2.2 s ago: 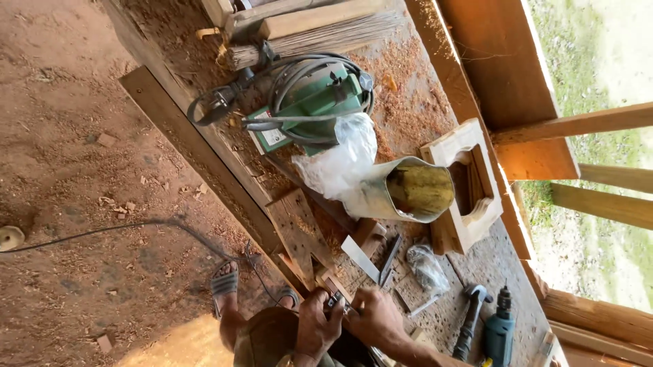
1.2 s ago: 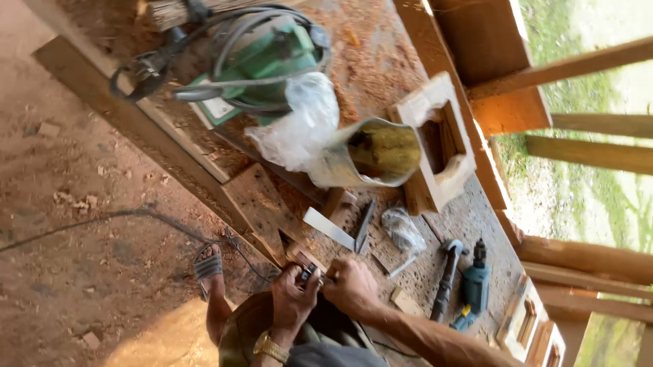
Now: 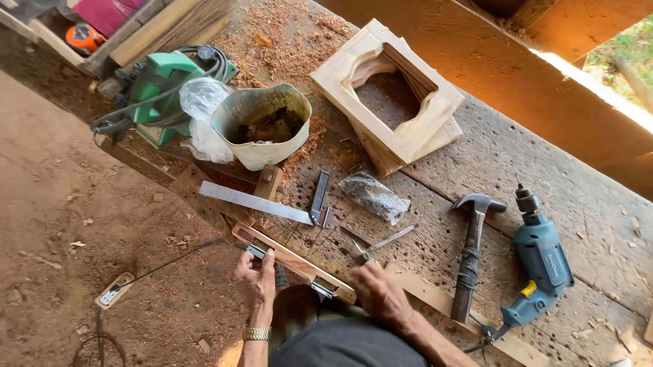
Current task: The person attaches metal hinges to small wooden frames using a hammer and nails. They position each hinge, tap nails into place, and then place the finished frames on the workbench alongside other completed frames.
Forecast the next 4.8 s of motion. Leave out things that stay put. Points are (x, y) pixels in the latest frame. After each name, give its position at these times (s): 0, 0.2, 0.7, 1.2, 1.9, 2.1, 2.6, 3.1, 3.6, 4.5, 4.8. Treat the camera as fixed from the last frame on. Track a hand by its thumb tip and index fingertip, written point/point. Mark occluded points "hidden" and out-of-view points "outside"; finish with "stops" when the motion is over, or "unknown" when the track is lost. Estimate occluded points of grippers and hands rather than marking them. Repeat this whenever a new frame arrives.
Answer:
wooden frame with reddish top rail: (294, 263) (295, 260) (293, 258) (309, 252) (319, 262) (314, 259) (319, 262) (318, 283) (339, 322) (352, 332) (346, 338)
stubby black and yellow screwdriver: (367, 259) (385, 258) stops
small metal hinge: (256, 252) (264, 251) (264, 257) (277, 241) (291, 246) (290, 245) (296, 244) (290, 236) (298, 252) (328, 267) (326, 291)
small metal hinge: (323, 288) (330, 287) (339, 284) (335, 275) (345, 277) (343, 277) (343, 281) (353, 316) (384, 360) outside outside
left hand: (272, 250)/(262, 266) (277, 251)/(270, 267) (282, 271)/(265, 249) (266, 240)/(270, 238) (283, 246)/(287, 245) (283, 239)/(287, 242) (289, 243)/(295, 232) (279, 242)/(292, 232) (268, 281)/(290, 274) (312, 293)/(336, 283) (297, 297)/(327, 293)
right hand: (352, 281)/(352, 275) (335, 310)/(339, 275) (340, 295)/(342, 284) (332, 282)/(339, 277) (349, 274)/(357, 270) (348, 275)/(356, 270) (347, 284)/(358, 272) (352, 316)/(376, 292) (373, 365)/(390, 333) outside outside

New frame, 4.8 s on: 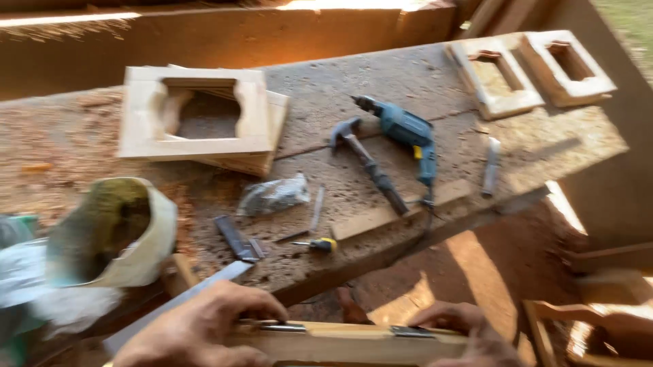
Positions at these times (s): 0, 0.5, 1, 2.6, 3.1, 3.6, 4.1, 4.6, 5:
wooden frame with reddish top rail: (342, 345) (332, 345) (324, 345) hidden (314, 234) (299, 224) (348, 168) (379, 161) (375, 162)
claw hammer: (368, 165) (368, 165) (368, 165) (368, 165) (368, 165) (376, 163) (480, 131) (453, 102) (444, 104)
teal electric drill: (406, 128) (406, 128) (406, 128) (406, 128) (417, 148) (464, 128) stops
small metal hinge: (283, 327) (266, 361) (270, 337) hidden hidden hidden hidden hidden hidden
small metal hinge: (412, 332) (414, 323) (382, 317) hidden (331, 160) (329, 160) (371, 134) (412, 108) (412, 108)
left hand: (260, 364)/(286, 327) outside/(258, 365) (267, 324)/(248, 354) unknown
right hand: (430, 365)/(416, 328) (435, 324)/(413, 316) (400, 312)/(390, 321) (409, 149)/(416, 124) (399, 159)/(404, 126) (363, 177)/(355, 163) (470, 157)/(453, 151) (441, 135)/(437, 115) (436, 137)/(432, 119)

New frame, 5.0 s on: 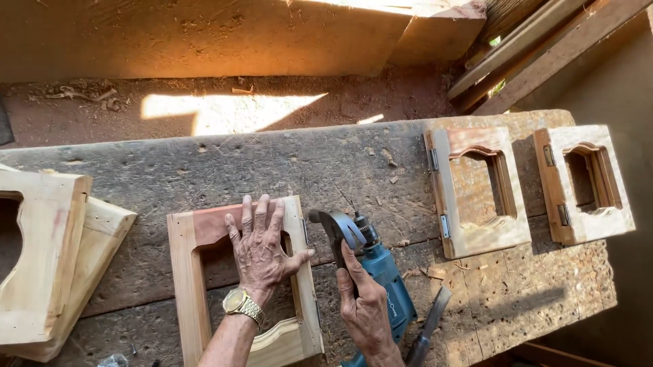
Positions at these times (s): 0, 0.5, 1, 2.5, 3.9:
wooden frame with reddish top rail: (245, 285) (241, 283) (243, 287) (243, 286) (150, 342)
claw hammer: (345, 260) (325, 256) (331, 260) (394, 362) (328, 330)
left hand: (314, 255)/(279, 202) (317, 256)/(276, 202) (316, 258)/(277, 207) (336, 348)/(327, 309) (235, 365)/(216, 332)
right hand: (338, 277)/(342, 245) (322, 269)/(323, 237) (327, 280)/(327, 248) outside/(386, 337) (334, 339)/(326, 308)

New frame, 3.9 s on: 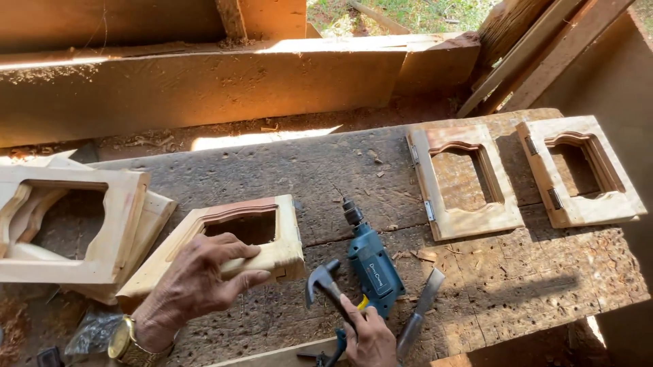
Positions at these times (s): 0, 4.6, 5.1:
wooden frame with reddish top rail: (222, 250) hidden (368, 237)
light wooden frame with hinges: (465, 180) (433, 225) (415, 221)
right hand: (347, 325)/(343, 295) (433, 282)/(439, 263) (448, 269)/(449, 258)

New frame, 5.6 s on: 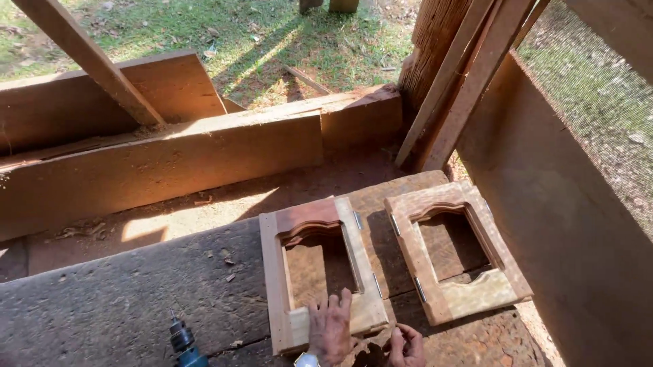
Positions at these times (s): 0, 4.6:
left hand: (356, 339)/(343, 290) outside
right hand: (397, 331)/(399, 327) outside

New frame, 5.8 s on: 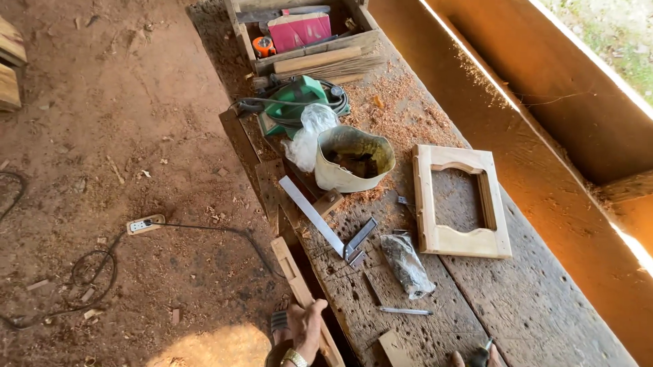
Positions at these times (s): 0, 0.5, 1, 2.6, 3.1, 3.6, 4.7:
pale wooden frame without hinges: (305, 301) (313, 289) (308, 286) hidden (318, 270) stops
stubby black and yellow screwdriver: hidden hidden outside (479, 364) stops
small dark metal hinge: hidden hidden hidden hidden (400, 238) (396, 258) (355, 293)

